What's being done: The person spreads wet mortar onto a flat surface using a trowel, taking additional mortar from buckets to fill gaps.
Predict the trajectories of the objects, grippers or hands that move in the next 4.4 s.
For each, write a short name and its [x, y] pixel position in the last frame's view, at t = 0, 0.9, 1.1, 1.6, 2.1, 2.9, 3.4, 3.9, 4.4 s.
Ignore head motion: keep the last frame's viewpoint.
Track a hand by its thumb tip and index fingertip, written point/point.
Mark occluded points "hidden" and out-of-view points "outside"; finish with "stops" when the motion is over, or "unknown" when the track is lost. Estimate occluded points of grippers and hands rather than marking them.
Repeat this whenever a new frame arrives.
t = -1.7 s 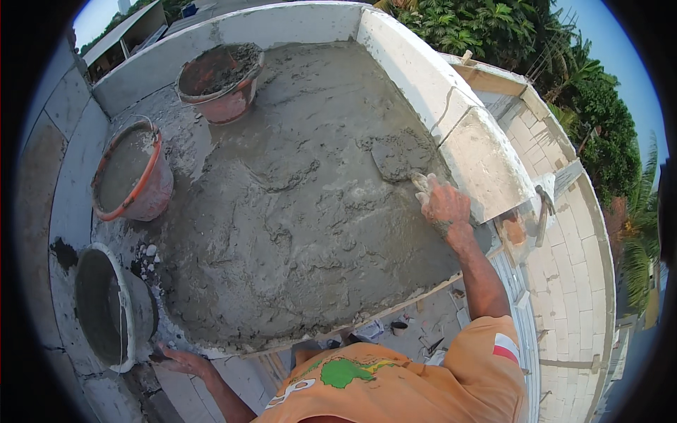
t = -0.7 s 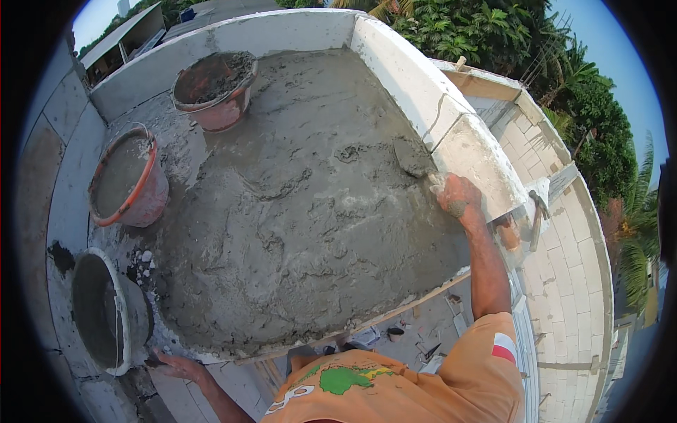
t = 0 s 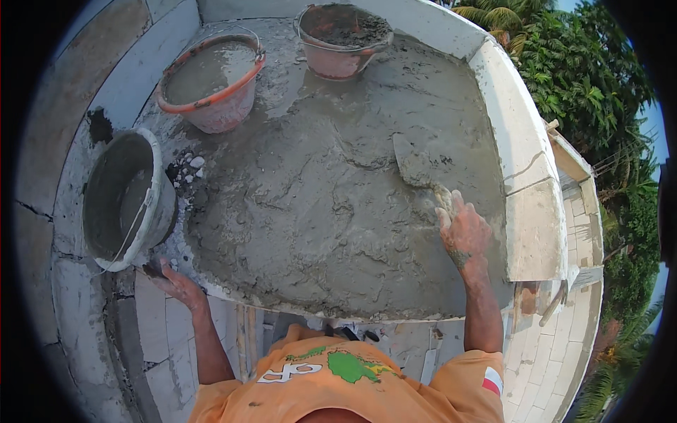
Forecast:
mortar trowel with wooden handle: [425, 177] [426, 205] [410, 188] [357, 158] [345, 176] [359, 191] [359, 189] [359, 131] [126, 159]
left hand: [164, 259]/[149, 261] [164, 260]/[150, 262] [168, 258]/[151, 262] [172, 257]/[155, 263] [175, 257]/[155, 264] [169, 257]/[155, 260] [172, 256]/[156, 262] [177, 257]/[159, 264] [97, 272]/[105, 249]
right hand: [442, 213]/[455, 199] [446, 232]/[460, 210] [430, 225]/[444, 200] [390, 192]/[400, 162] [379, 206]/[386, 174] [391, 218]/[395, 187] [390, 216]/[393, 185] [407, 168]/[402, 121] [161, 126]/[141, 120]

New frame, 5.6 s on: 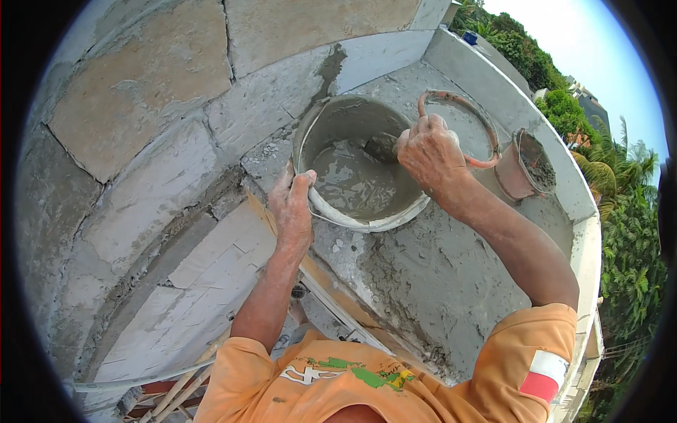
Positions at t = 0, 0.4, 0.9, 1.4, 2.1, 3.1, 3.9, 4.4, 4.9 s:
mortar trowel with wooden handle: [387, 149] [396, 178] [386, 139] [395, 165] [375, 137] [408, 171] [419, 159] [426, 151] [410, 153]
grey cement-coated bucket: [362, 164] [374, 159] [379, 160] [384, 155] [380, 156] [389, 156] [387, 153] [394, 157] [394, 157]
left hand: [307, 174]/[311, 157] [329, 160]/[333, 145] [356, 153]/[348, 134] [368, 148]/[356, 128] [343, 148]/[346, 134] [356, 147]/[360, 140] [350, 148]/[353, 132] [355, 146]/[357, 137] [348, 145]/[351, 137]
right hand: [423, 149]/[423, 145] [424, 156]/[426, 157] [432, 141]/[436, 129] [444, 163]/[442, 151] [411, 143]/[413, 140] [435, 174]/[437, 172] [429, 183]/[428, 175] [453, 166]/[455, 165] [455, 180]/[455, 165]

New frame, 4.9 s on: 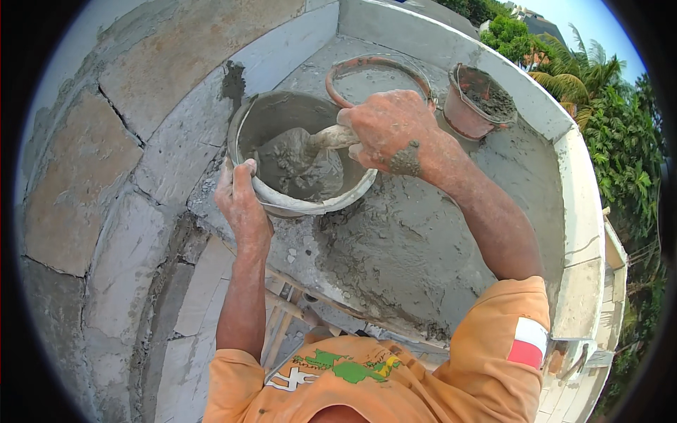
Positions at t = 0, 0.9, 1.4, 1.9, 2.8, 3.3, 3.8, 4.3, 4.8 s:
mortar trowel with wooden handle: [301, 148] [516, 287] [512, 296] [503, 277] stops
grey cement-coated bucket: [301, 153] [293, 163] [286, 162] [276, 169] stops
orange bucket of smooth cement slurry: [379, 89] [379, 89] [379, 89] [379, 89] [383, 99] [374, 100] [362, 102] [357, 95] [370, 111]
left hand: [244, 166]/[247, 156] [213, 177]/[222, 176] [222, 183]/[225, 182] [212, 205]/[222, 192] [300, 243]/[278, 233] [316, 231]/[258, 219] [318, 229]/[256, 219] [308, 245]/[294, 236] [304, 243]/[286, 233]
right hand: [371, 152]/[366, 136] [511, 321]/[526, 313] [496, 333]/[518, 316] [480, 160]/[489, 152] [410, 55]/[425, 56] unknown

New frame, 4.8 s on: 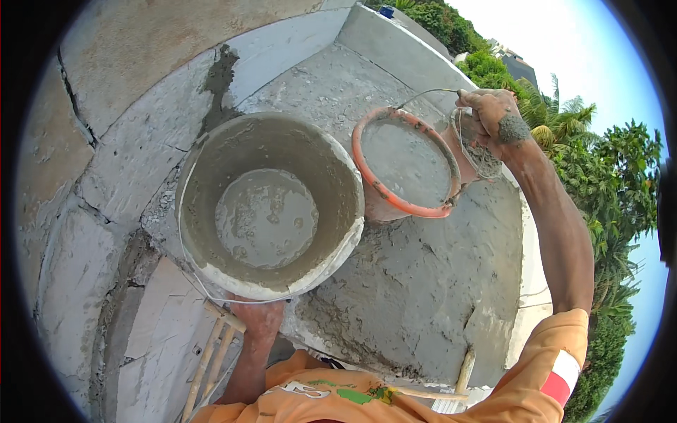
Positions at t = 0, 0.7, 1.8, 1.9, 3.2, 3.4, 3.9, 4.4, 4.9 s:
orange bucket of smooth cement slurry: [404, 166] [417, 181] [421, 183] [420, 183] [414, 184] [412, 184] [412, 181] [415, 165] [406, 152]
left hand: [282, 282]/[263, 270] [270, 274]/[242, 258] [268, 270]/[242, 256] [268, 271]/[243, 257] [255, 284]/[235, 270] [296, 307]/[281, 290] [252, 284]/[239, 269] [272, 282]/[258, 266] [265, 306]/[254, 291]
right hand: [466, 92]/[460, 105] [428, 155]/[427, 143] [450, 116]/[442, 120] [448, 115]/[440, 119] [480, 112]/[471, 113] [472, 113]/[463, 111] [480, 142]/[471, 141] [461, 78]/[458, 91] [456, 72]/[454, 78]

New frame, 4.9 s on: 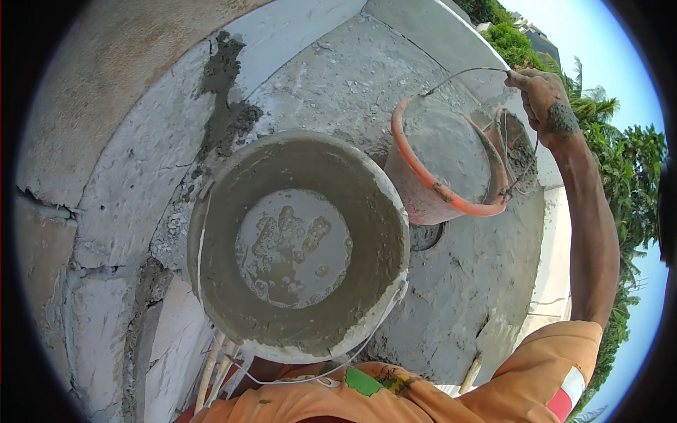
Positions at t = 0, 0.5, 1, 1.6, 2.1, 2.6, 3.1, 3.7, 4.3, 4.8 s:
mortar trowel with wooden handle: [487, 349] [487, 349] [487, 349] [487, 349] [492, 344] [513, 342] [517, 344] [499, 369] [501, 377] [504, 375]
orange bucket of smooth cement slurry: [444, 161] [432, 167] [439, 177] [448, 181] stops
orange bucket of thick dark mortar: [510, 146] [510, 146] [510, 146] [510, 146] [510, 146] [510, 146] [510, 146] [499, 145] [514, 180] [524, 202]
left hand: [288, 318]/[276, 304] [263, 299]/[252, 287] [327, 326]/[311, 310] [316, 319]/[301, 297] [307, 311]/[290, 290] [316, 316]/[297, 297] [512, 235]/[489, 207] [496, 144]/[482, 133] [501, 165]/[501, 163] [524, 205]/[528, 186]
right hand: [513, 76]/[508, 82] [501, 119]/[498, 113] [504, 176]/[488, 170] [494, 361]/[506, 355] [460, 368]/[478, 359] [482, 370]/[497, 359] [484, 364]/[498, 356] [471, 384]/[480, 377] [472, 390]/[481, 383] [475, 383]/[482, 375]

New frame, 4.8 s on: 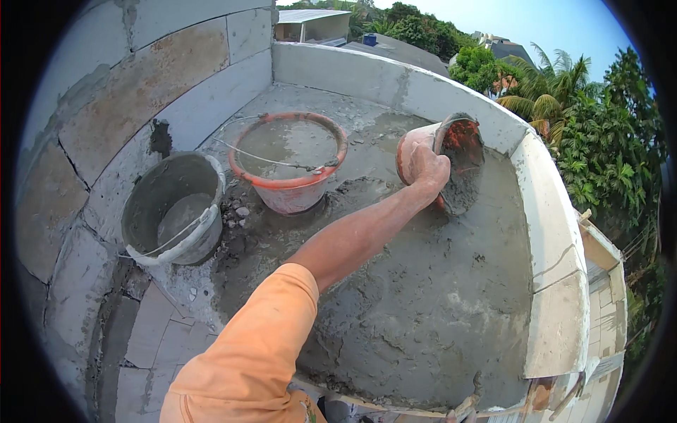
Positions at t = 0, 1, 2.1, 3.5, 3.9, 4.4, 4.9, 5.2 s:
mortar trowel with wooden handle: [475, 389] [482, 398] [455, 261] [441, 263] [500, 202] [448, 140] [495, 202] [451, 229]
orange bucket of thick dark mortar: [444, 162] [451, 156] [424, 258] [413, 233] [406, 230] [401, 229] [400, 230] [416, 237]
left hand: [435, 161]/[433, 140] [431, 138]/[433, 128] [426, 213]/[434, 198] [377, 206]/[387, 179] [373, 213]/[382, 182] [373, 213]/[380, 182] [367, 205]/[377, 177] [387, 211]/[397, 184]
right hand: [455, 411]/[466, 399] [458, 422]/[462, 414] [485, 309]/[490, 280] [487, 305]/[486, 279] [531, 239]/[531, 224] [463, 152]/[468, 151] [525, 242]/[530, 210] [485, 262]/[480, 231]

